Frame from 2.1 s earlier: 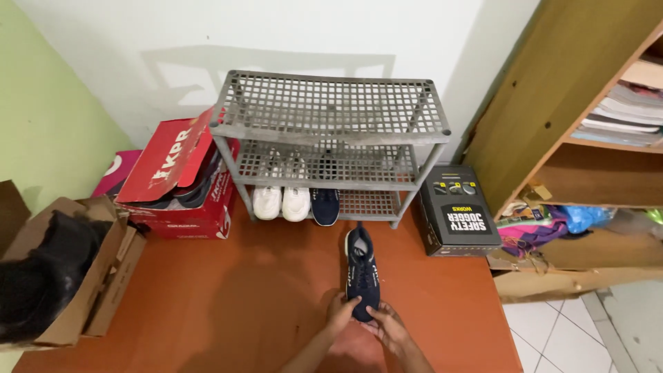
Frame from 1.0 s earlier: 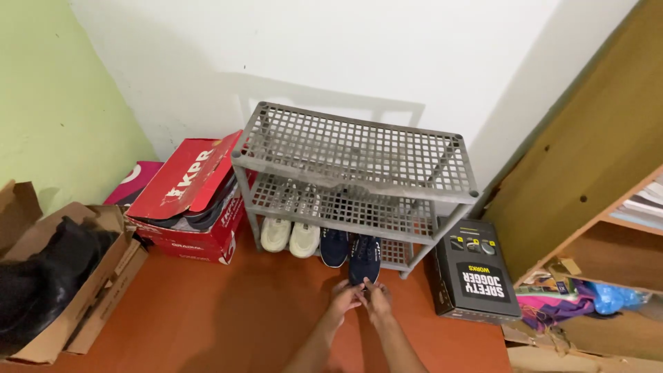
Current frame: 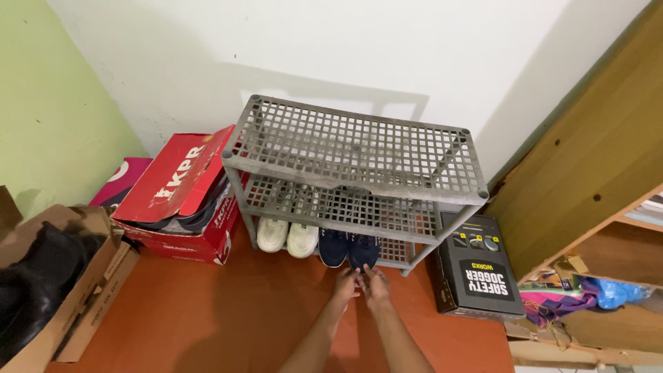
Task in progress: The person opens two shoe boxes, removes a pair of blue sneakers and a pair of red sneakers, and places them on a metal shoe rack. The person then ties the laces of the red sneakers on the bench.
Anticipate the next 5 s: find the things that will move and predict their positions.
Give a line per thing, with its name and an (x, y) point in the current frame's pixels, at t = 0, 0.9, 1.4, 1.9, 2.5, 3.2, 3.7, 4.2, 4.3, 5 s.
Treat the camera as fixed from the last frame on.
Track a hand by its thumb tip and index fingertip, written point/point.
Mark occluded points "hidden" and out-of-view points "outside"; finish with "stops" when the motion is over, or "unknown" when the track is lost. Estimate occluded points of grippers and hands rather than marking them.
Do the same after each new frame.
red KPR shoe box: (176, 183) (176, 183) (176, 183) (182, 176) (193, 175) (180, 171) (166, 165) (158, 188) (156, 202) (213, 340)
left hand: (359, 270)/(360, 270) (285, 290)/(290, 288) (206, 269)/(207, 265) (154, 222)/(126, 213) (157, 211)/(130, 212) (158, 220)/(119, 214) (143, 224)/(93, 216) (127, 271)/(65, 260) (129, 293)/(68, 281) outside
right hand: (364, 266)/(372, 264) (333, 307)/(328, 302) (252, 281)/(247, 276) (195, 220)/(219, 222) (200, 220)/(224, 216) (200, 225)/(219, 215) (191, 225)/(212, 209) (195, 260)/(205, 238) (196, 276)/(206, 252) outside

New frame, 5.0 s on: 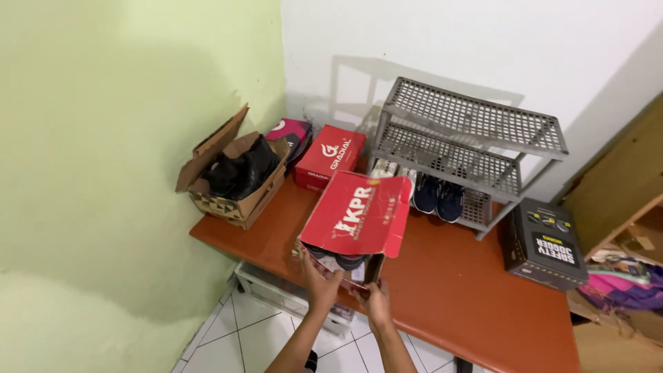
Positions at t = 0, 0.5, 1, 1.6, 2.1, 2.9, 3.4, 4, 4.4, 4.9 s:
red KPR shoe box: (352, 225) (400, 250) (402, 246) (388, 237) (384, 232) (384, 238) (371, 231) (365, 226) stops
red sneaker: hidden hidden hidden (375, 167) (375, 167) (375, 167) (375, 167) (375, 167) (350, 159) (350, 165)
red sneaker: hidden hidden hidden hidden (368, 186) (368, 186) (368, 186) (368, 186) (361, 195) (362, 198)
left hand: (338, 270)/(306, 247) (367, 275)/(347, 242) (358, 249)/(352, 215) (357, 228)/(358, 222) (344, 196)/(343, 199) (347, 252)/(344, 242) (319, 227)/(327, 217) (340, 233)/(344, 213) stops
right hand: (368, 284)/(370, 280) (390, 303)/(396, 299) (365, 280)/(365, 274) (396, 249)/(403, 241) (405, 209)/(417, 197) (420, 265)/(430, 254) (390, 272)/(403, 269) (366, 237)/(368, 224) (356, 235)/(357, 214) (361, 230)/(355, 218)

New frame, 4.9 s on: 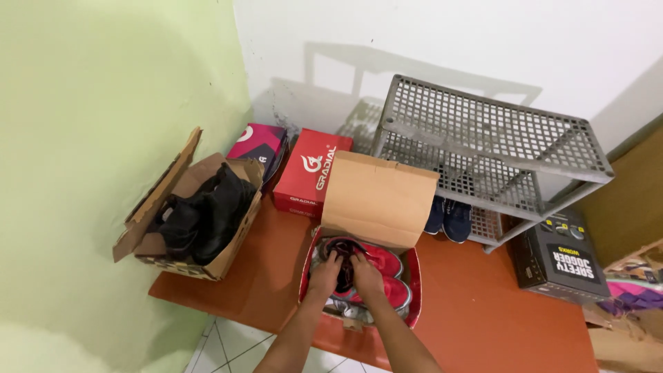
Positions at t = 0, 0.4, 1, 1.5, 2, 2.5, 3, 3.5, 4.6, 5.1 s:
red sneaker: (365, 289) (366, 301) (424, 340) outside outside (547, 343) (531, 341) (517, 337) (482, 333) (482, 333)
red sneaker: (365, 256) (361, 253) (394, 251) (514, 305) (547, 343) (526, 336) (515, 333) stops
dark red shoelace: (345, 266) (345, 266) (372, 258) (491, 298) (539, 322) (512, 311) (501, 308) stops
left hand: (331, 274)/(341, 257) (331, 276)/(339, 252) (353, 273)/(363, 252) (468, 300)/(483, 290) (544, 362)/(531, 325) (517, 370)/(512, 315) (503, 340)/(497, 328) (503, 337)/(500, 325) (342, 219)/(321, 202) (318, 203)/(319, 213)
right hand: (360, 273)/(352, 258) (360, 264)/(352, 254) (386, 270)/(377, 257) (499, 320)/(497, 306) (545, 341)/(545, 330) (515, 318)/(529, 317) (531, 335)/(547, 317) (508, 348)/(519, 326) (415, 242)/(435, 221) (431, 229)/(441, 219)

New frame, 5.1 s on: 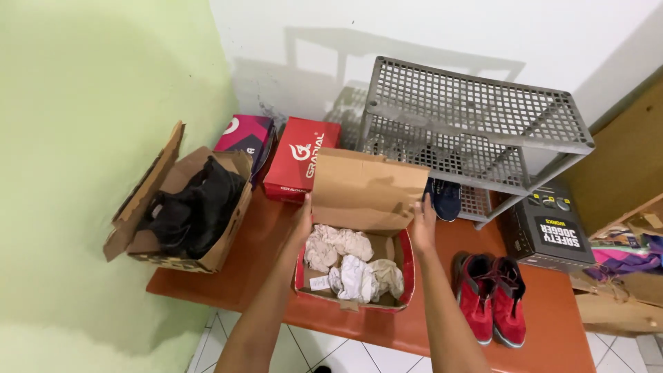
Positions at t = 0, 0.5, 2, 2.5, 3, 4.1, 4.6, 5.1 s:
red KPR shoe box: (357, 249) (360, 253) (356, 263) (358, 260) (330, 257) (277, 232) stops
left hand: (308, 187)/(311, 197) (297, 197)/(310, 200) (316, 282)/(309, 263) (312, 295)/(303, 287) (290, 294)/(293, 288) (267, 271)/(258, 271) (272, 272)/(263, 272) (300, 289)/(295, 289)
right hand: (420, 204)/(430, 194) (420, 219)/(431, 213) (386, 298)/(391, 293) (396, 287)/(417, 276) (367, 263)/(371, 254) (294, 278)/(297, 267) (298, 275)/(301, 272) (329, 291)/(339, 281)

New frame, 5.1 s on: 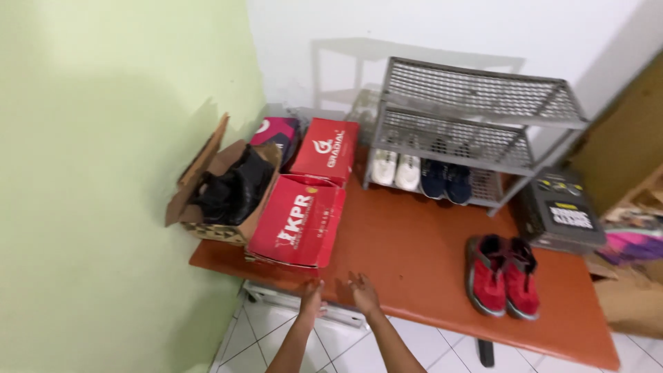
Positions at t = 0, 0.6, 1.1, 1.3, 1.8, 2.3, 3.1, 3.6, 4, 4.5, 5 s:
red sneaker: (487, 275) (487, 275) (496, 275) (500, 276) (506, 274) (459, 260) (447, 261) (444, 258) stops
dark red shoelace: (509, 266) (509, 266) (509, 266) (509, 266) (519, 261) (464, 245) (460, 240) (448, 242) (441, 246) (473, 247) (455, 254)
left hand: (322, 277)/(317, 278) (430, 289)/(424, 274) (463, 283)/(461, 267) (469, 274)/(468, 261) (467, 263)/(465, 251) (450, 264)/(454, 249) (433, 252)/(437, 248) (434, 246)/(435, 243) (436, 248)/(436, 245) (433, 249)/(434, 245) (433, 254)/(437, 243)
right hand: (349, 280)/(359, 272) (480, 314)/(483, 306) (494, 303)/(501, 292) (492, 293)/(501, 281) (501, 279)/(498, 267) (456, 263)/(451, 255) (473, 246)/(471, 242) (453, 246)/(456, 231) (448, 241)/(443, 241) (489, 242)/(487, 241) (454, 257)/(458, 241)

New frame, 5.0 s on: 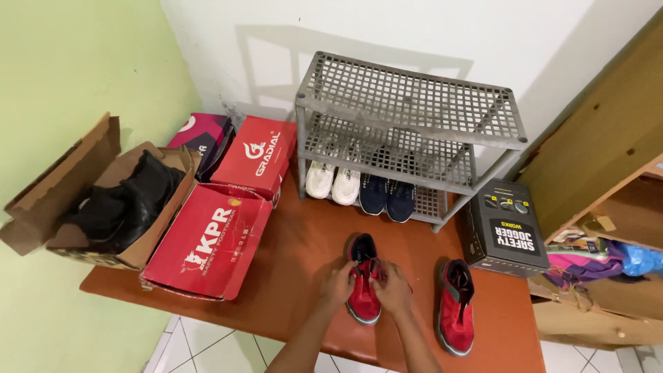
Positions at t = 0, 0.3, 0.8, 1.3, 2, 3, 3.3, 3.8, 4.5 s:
dark red shoelace: (376, 274) (381, 277) (397, 288) (383, 288) (366, 282) (359, 285) (359, 287) (378, 291) (379, 301)
left hand: (351, 276)/(357, 262) (351, 278)/(356, 262) (355, 280)/(357, 260) (383, 282)/(383, 283) (358, 280)/(374, 268) (356, 283)/(356, 267) (344, 283)/(347, 285) (310, 269)/(310, 270) (321, 289)/(319, 298)
right hand: (372, 279)/(379, 260) (374, 279)/(374, 277) (408, 280)/(410, 275) (382, 287)/(379, 285) (367, 280)/(365, 279) (371, 282)/(369, 281) (373, 290)/(372, 289) (415, 299)/(420, 300) (416, 314)/(416, 300)

